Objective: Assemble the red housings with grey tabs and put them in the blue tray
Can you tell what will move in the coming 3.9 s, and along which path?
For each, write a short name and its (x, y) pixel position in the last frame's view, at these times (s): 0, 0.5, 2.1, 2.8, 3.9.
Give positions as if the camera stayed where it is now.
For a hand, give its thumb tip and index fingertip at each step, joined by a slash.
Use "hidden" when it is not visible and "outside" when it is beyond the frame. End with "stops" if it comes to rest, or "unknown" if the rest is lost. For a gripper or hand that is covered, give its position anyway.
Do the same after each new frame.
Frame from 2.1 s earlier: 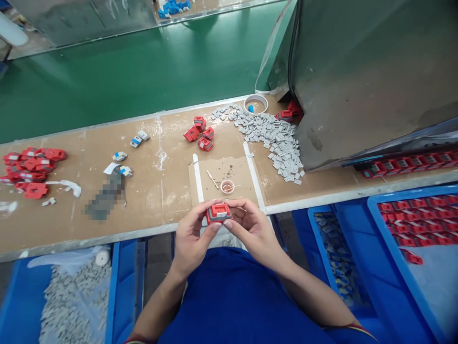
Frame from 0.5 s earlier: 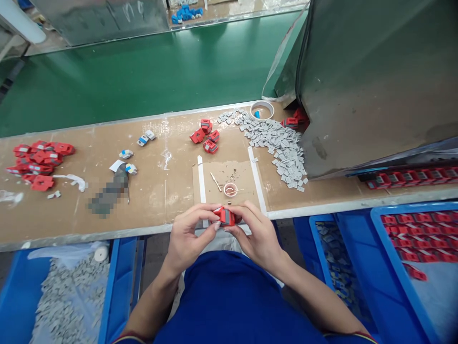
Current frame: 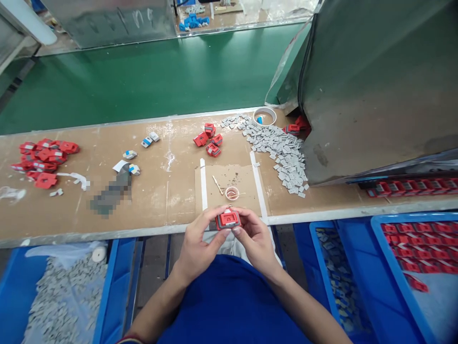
red housing: (228, 220) (229, 231) (391, 183) (379, 186) (379, 186)
red housing: (213, 150) (213, 150) (213, 150) (202, 167) (211, 212)
left hand: (228, 229)/(227, 209) (229, 237)/(236, 219) (201, 177)/(203, 162) (207, 157)/(203, 162) (213, 218)/(218, 205)
right hand: (232, 225)/(229, 210) (236, 234)/(231, 234) (385, 186)/(381, 183) (316, 206)/(312, 206) (242, 188)/(244, 194)

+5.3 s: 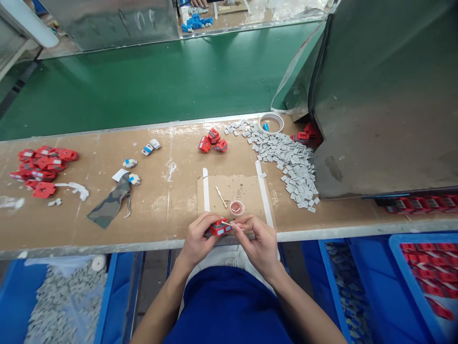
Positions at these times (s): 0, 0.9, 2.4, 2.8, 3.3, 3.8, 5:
red housing: (220, 228) (215, 224) (215, 229) (218, 235) (216, 238) (215, 236) (219, 240)
thin glue applicator stick: (229, 225) (243, 208) stops
small grey tab: hidden hidden (276, 199) (262, 224) (226, 235) (223, 230) (224, 234)
left hand: (224, 229)/(225, 223) (219, 228)/(218, 221) (216, 232)/(219, 213) (218, 237)/(223, 218) (219, 241)/(223, 221) (218, 238)/(221, 218) (221, 240)/(229, 229)
right hand: (233, 224)/(238, 236) (273, 178)/(266, 177) (275, 199)/(272, 198) (262, 225)/(260, 224) (225, 232)/(227, 237) (228, 228)/(225, 234) (229, 238)/(225, 245)

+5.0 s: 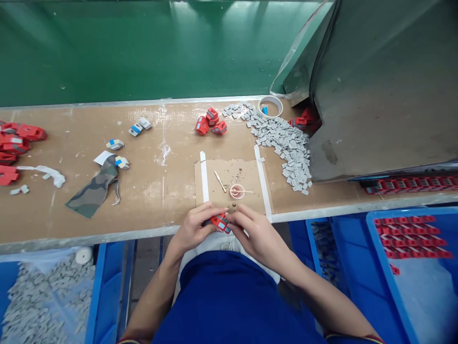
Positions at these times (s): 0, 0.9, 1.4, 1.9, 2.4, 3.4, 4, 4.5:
red housing: (221, 223) (227, 228) (242, 223) (243, 225) (239, 218) (250, 241) (368, 187) (387, 186)
red housing: (203, 125) (203, 125) (203, 125) (203, 125) (203, 125) (203, 125) (197, 162) (191, 201)
left hand: (222, 224)/(229, 212) (223, 227)/(229, 223) (228, 230)/(234, 224) (229, 228)/(234, 227) (231, 228)/(233, 205) (240, 243)/(251, 215) unknown
right hand: (231, 220)/(227, 227) (231, 233)/(227, 220) (235, 233)/(234, 213) (238, 229)/(231, 217) (239, 226)/(234, 211) (257, 240)/(259, 254) (370, 193)/(365, 195) (374, 191)/(372, 193)

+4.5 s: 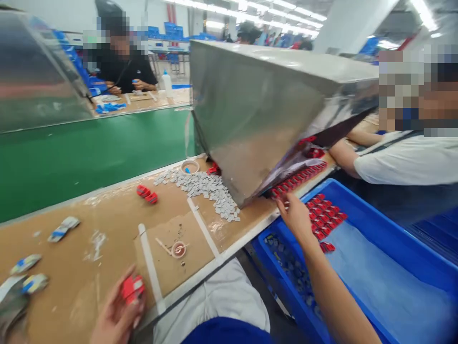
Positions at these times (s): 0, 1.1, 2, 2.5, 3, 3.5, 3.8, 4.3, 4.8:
red housing: (132, 289) (148, 273) (166, 281) (166, 281) (163, 277) (162, 280) (164, 278) (168, 278) (165, 288)
thin glue applicator stick: (182, 247) (181, 245) (168, 270) (168, 270) (183, 249) stops
left hand: (139, 291)/(132, 266) (137, 278)/(151, 259) (173, 277)/(171, 267) (172, 276)/(172, 268) (168, 277)/(166, 260) (164, 281)/(164, 266) (164, 283)/(165, 265) (163, 287)/(162, 264) (165, 297)/(165, 277)
right hand: (276, 201)/(278, 202) (182, 244)/(178, 248) (172, 267)/(173, 273) (166, 271)/(168, 277) (185, 247)/(186, 253) (212, 201)/(209, 199) (207, 201)/(208, 201) (207, 198)/(203, 202) (173, 274)/(172, 276)

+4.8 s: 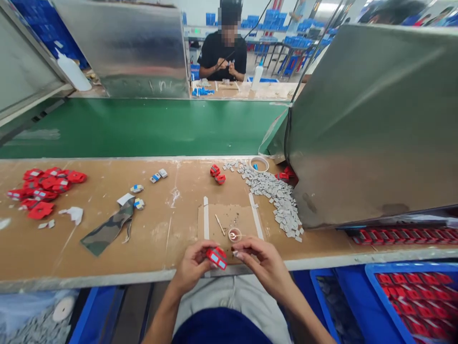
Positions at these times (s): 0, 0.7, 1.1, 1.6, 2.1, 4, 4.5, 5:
red housing: (217, 258) (219, 265) (221, 265) (223, 276) (227, 270) (378, 268) (362, 233) (362, 236)
small grey tab: (235, 252) (225, 257) (225, 257) (227, 271) hidden hidden hidden hidden
white and blue toy car shell: (138, 204) (138, 204) (138, 204) (138, 204) (138, 204) hidden hidden (171, 220)
left hand: (219, 266)/(217, 249) (222, 269)/(223, 252) (222, 269)/(224, 256) (225, 279)/(229, 271) (223, 276)/(222, 267) unknown
right hand: (235, 253)/(231, 253) (226, 258)/(229, 268) (229, 262)/(226, 271) (224, 274)/(231, 281) (230, 278)/(225, 258) (356, 265)/(360, 260) (351, 236)/(362, 233) (344, 252)/(341, 254)

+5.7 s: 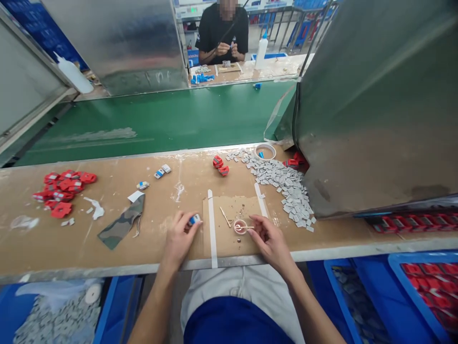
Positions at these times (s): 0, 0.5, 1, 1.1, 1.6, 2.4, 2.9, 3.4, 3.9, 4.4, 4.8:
red housing: (218, 162) (218, 162) (214, 205) (214, 215) (226, 238) (229, 240) (229, 239) (228, 240) (227, 242) (228, 252) (229, 252)
thin glue applicator stick: (246, 227) (246, 225) (245, 226) (242, 226) (246, 223) (237, 235) (247, 228) stops
small grey tab: hidden hidden hidden hidden hidden hidden hidden hidden (274, 189) (233, 244) (233, 245)
white and blue toy car shell: (193, 221) (162, 199) stops
left hand: (197, 220)/(197, 215) (220, 176)/(228, 168) (214, 202)/(216, 196) (220, 220)/(217, 206) (230, 241)/(228, 235) (232, 242)/(232, 238) (231, 242)/(231, 237) (227, 242)/(230, 231) (226, 244)/(230, 228) (230, 254)/(231, 241) (231, 253)/(233, 246)
right hand: (248, 227)/(247, 219) (253, 225)/(248, 225) (247, 231)/(241, 225) (247, 228)/(240, 226) (249, 221)/(250, 226) (241, 235)/(242, 241) (252, 228)/(252, 234) (279, 196)/(272, 195) (276, 190)/(276, 194) (235, 242)/(237, 251) (236, 245)/(239, 254)

